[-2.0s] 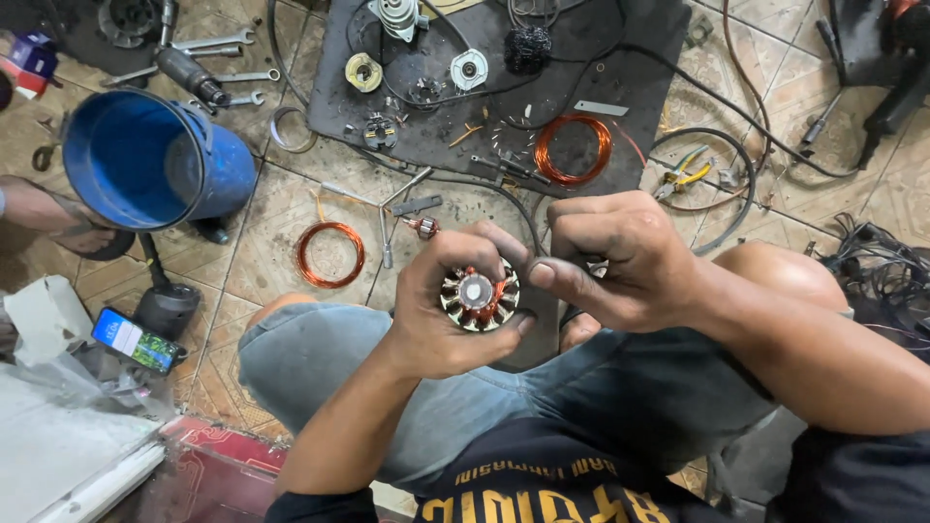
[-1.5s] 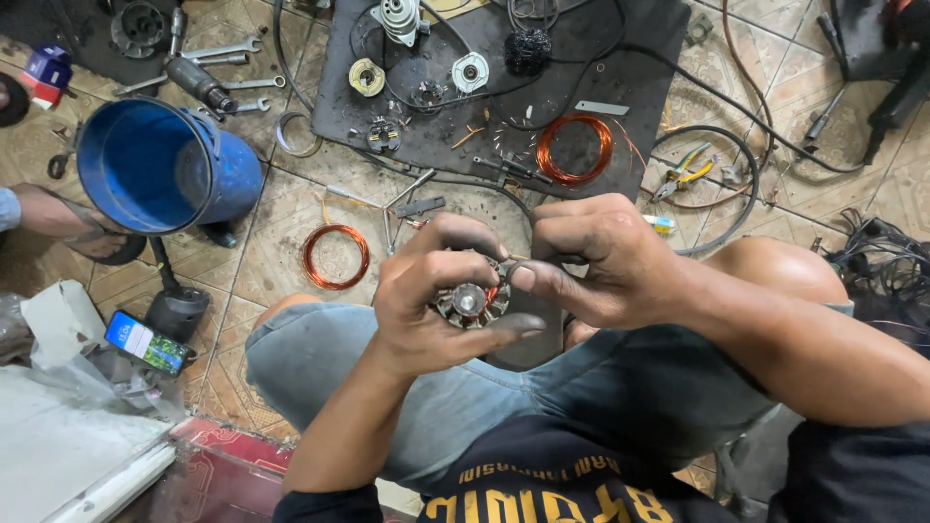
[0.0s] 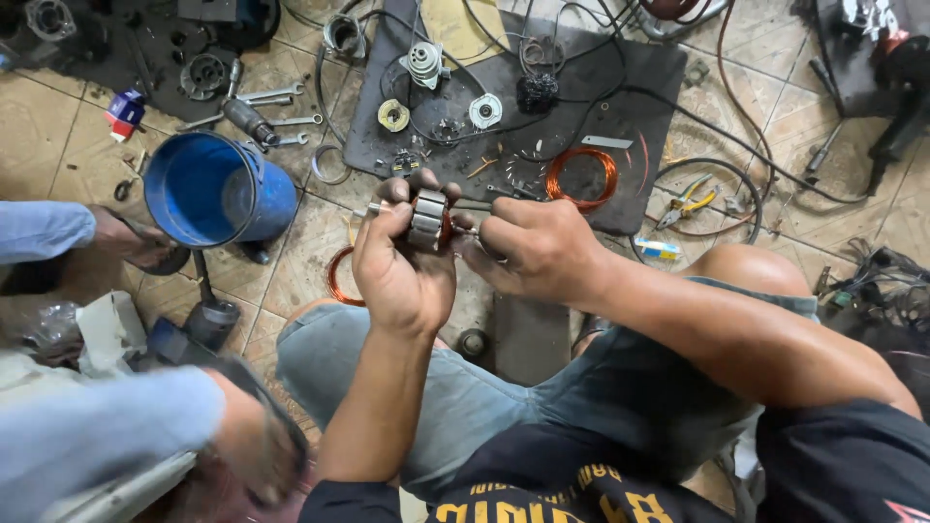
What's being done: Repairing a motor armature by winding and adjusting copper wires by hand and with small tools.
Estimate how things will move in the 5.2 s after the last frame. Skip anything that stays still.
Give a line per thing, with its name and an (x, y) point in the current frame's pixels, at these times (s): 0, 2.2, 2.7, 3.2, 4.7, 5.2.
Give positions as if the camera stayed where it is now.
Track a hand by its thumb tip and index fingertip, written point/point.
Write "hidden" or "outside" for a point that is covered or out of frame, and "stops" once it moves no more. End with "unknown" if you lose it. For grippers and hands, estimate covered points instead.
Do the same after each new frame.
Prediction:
motor armature with copper windings: (427, 221) (471, 211) (462, 206) (436, 231) (378, 242) (391, 263)
thin copper wire strand: (468, 231) hidden hidden hidden (410, 261) (437, 268)
left hand: (405, 208)/(402, 198) (492, 217)/(469, 191) (488, 214)/(464, 187) (458, 228)/(432, 199) (399, 237)/(369, 223) (430, 279)/(396, 233)

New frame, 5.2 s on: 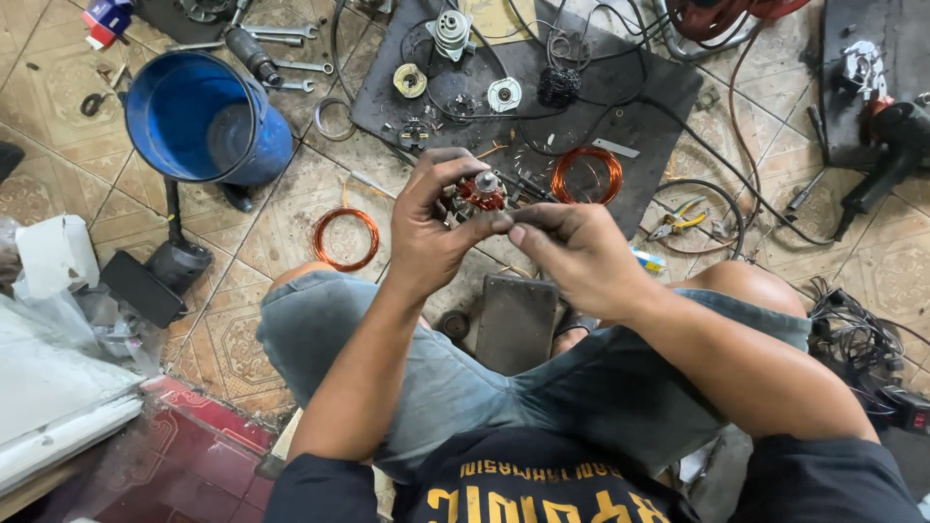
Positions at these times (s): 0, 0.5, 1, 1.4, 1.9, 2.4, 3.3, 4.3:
motor armature with copper windings: (477, 199) (484, 229) (487, 234) (499, 253) (489, 277) (470, 270) (445, 267) (460, 192)
thin copper wire strand: (511, 215) (515, 240) (508, 244) (529, 251) (522, 257) (500, 253) (477, 267) (484, 223)
left hand: (516, 221)/(488, 169) (511, 259)/(504, 202) (491, 243)/(505, 216) (507, 266)/(522, 239) (533, 284)/(513, 263) (497, 283)/(488, 279) (421, 261)/(431, 276) (449, 211)/(444, 164)
right hand: (521, 234)/(502, 231) (529, 245)/(517, 250) (515, 247)/(553, 241) (536, 248)/(593, 263) (523, 254)/(566, 262) (510, 253)/(526, 270) (514, 267)/(492, 269) (497, 238)/(489, 221)

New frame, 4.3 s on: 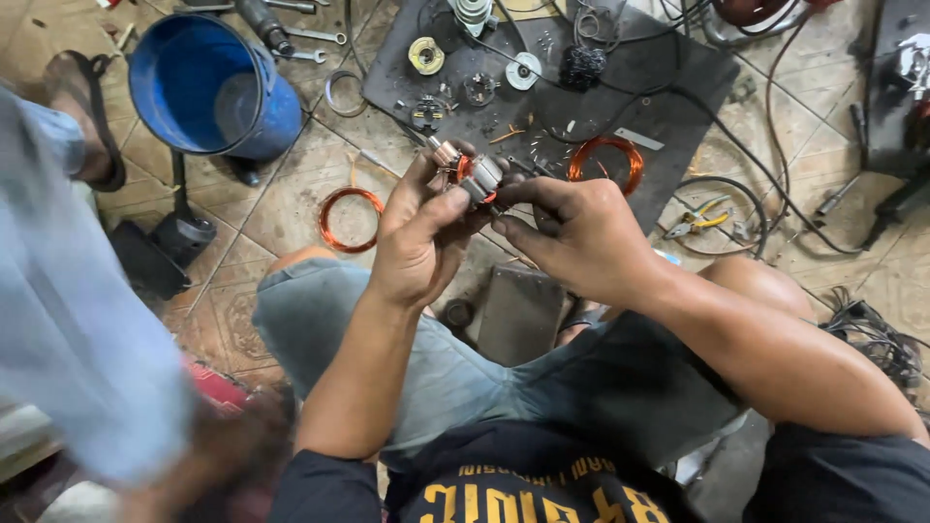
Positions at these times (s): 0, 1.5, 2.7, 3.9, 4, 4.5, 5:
motor armature with copper windings: (475, 176) (508, 217) (487, 282) (462, 232) (478, 198) (545, 165) (531, 178)
thin copper wire strand: (498, 211) (531, 216) (530, 258) (494, 249) (513, 216) (555, 229) (550, 213)
left hand: (462, 196)/(461, 144) (520, 251)/(533, 190) (539, 294)/(511, 282) (409, 191)/(439, 224) (422, 153)/(465, 181) (532, 182)/(527, 115) (550, 194)/(536, 139)
right hand: (511, 227)/(504, 209) (537, 223)/(574, 230) (536, 259)/(582, 280) (510, 248)/(539, 286) (513, 233)/(544, 263) (560, 230)/(598, 240) (576, 220)/(617, 248)

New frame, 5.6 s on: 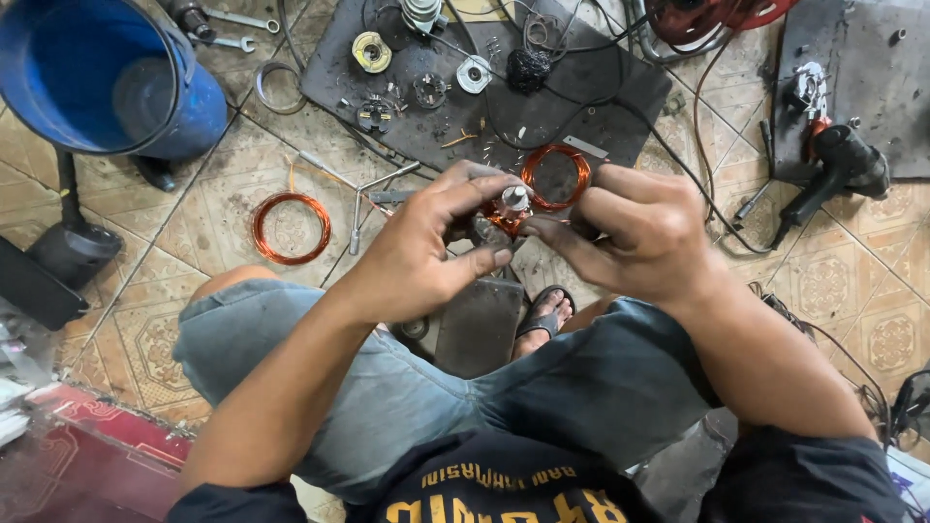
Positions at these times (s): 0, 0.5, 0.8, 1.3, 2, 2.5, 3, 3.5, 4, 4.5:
motor armature with copper windings: (503, 218) (498, 260) (494, 278) (533, 244) (538, 190) (578, 152) (552, 165) (575, 186) (573, 226) (559, 246)
thin copper wire strand: (529, 219) (534, 252) (541, 259) (553, 229) (592, 206) (597, 208) (586, 198) (608, 195) (611, 216) (611, 229)
left hand: (507, 258)/(523, 184) (556, 277)/(536, 253) (551, 293)/(523, 276) (555, 236)/(528, 247) (484, 120)/(522, 160) (573, 167)/(553, 102) (591, 205)/(574, 127) (587, 236)/(608, 159) (630, 235)/(615, 213) (618, 265)/(585, 251)
right hand: (532, 218)/(590, 237) (546, 244)/(606, 270) (554, 251)/(611, 279) (560, 246)/(602, 286) (591, 214)/(620, 258) (597, 221)/(632, 239) (619, 196)/(652, 218) (602, 195)/(653, 218) (623, 215)/(670, 251) (618, 226)/(666, 268)

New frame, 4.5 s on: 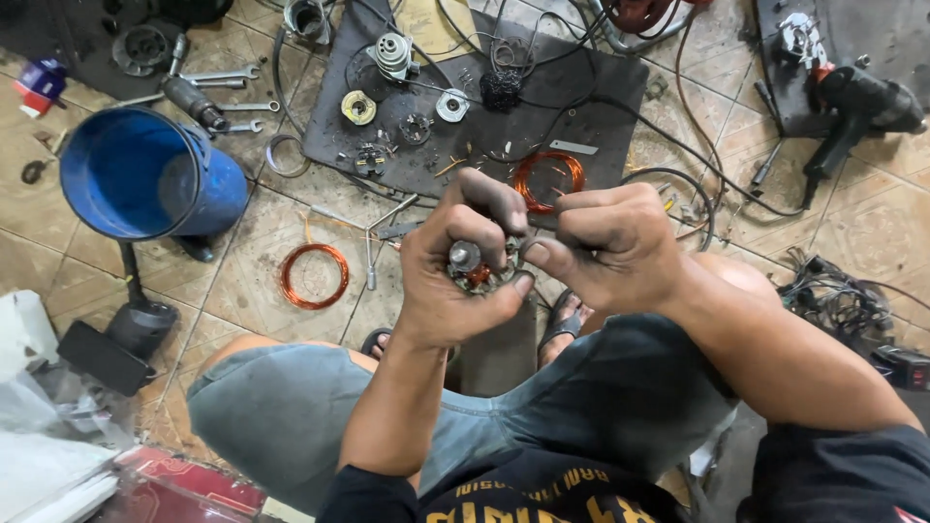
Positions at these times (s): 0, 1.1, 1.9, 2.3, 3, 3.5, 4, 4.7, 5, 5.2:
motor armature with copper windings: (480, 266) (462, 227) (497, 181) (518, 204) (444, 245) (445, 246) (436, 242) (447, 219) (449, 215) (441, 208)
thin copper wire strand: (529, 241) (501, 232) (521, 218) (545, 217) (466, 229) (470, 218) (454, 213) (467, 204) (470, 211) (470, 220)
left hand: (540, 274)/(503, 267) (406, 178)/(432, 215) (519, 191)/(496, 147) (543, 242)/(532, 170) (434, 239)/(452, 200) (435, 247)/(458, 213) (438, 251)/(461, 216) (449, 235)/(458, 193) (456, 224)/(455, 184) (443, 221)/(449, 178)
right hand: (530, 238)/(594, 268) (504, 236)/(540, 274) (540, 234)/(575, 240) (554, 218)/(598, 227) (469, 231)/(511, 237) (482, 227)/(515, 235) (473, 224)/(471, 212) (471, 229)/(487, 223) (479, 227)/(473, 211) (489, 236)/(466, 222)

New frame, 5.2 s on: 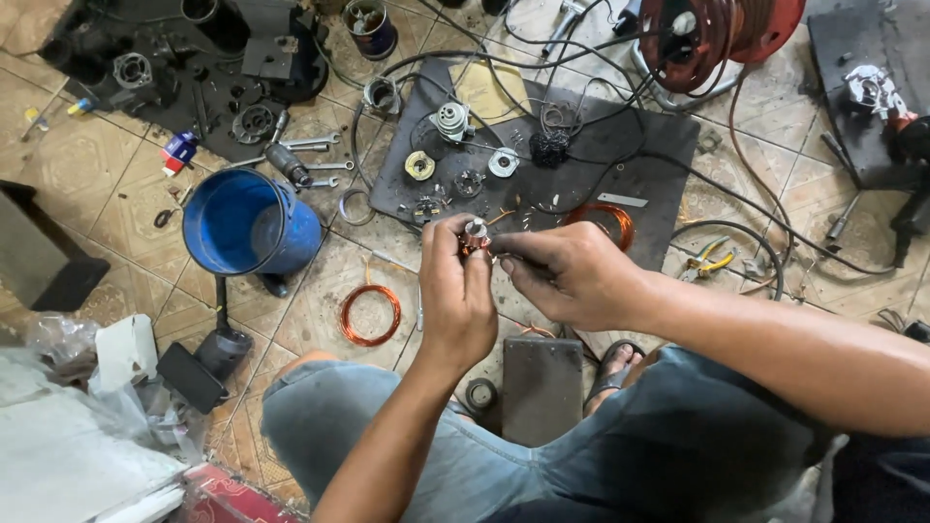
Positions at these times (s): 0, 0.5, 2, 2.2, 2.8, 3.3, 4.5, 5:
motor armature with copper windings: (475, 244) (469, 265) (450, 251) (448, 254) (456, 254) (456, 272) (411, 246) (465, 265)
thin copper wire strand: (497, 254) (487, 255) (478, 247) (469, 251) (476, 254) (477, 262) (481, 234) (523, 266)
left hand: (475, 255)/(484, 220) (467, 262)/(482, 241) (458, 252)/(463, 227) (455, 254)/(461, 232) (460, 260)/(471, 228) (439, 264)/(464, 233) (424, 248)/(426, 234) (482, 292)/(505, 253)
right hand: (513, 269)/(494, 256) (520, 279)/(489, 264) (490, 262)/(475, 244) (499, 262)/(468, 256) (511, 282)/(470, 263) (527, 270)/(488, 261) (853, 59)/(806, 28) (590, 186)/(506, 159)

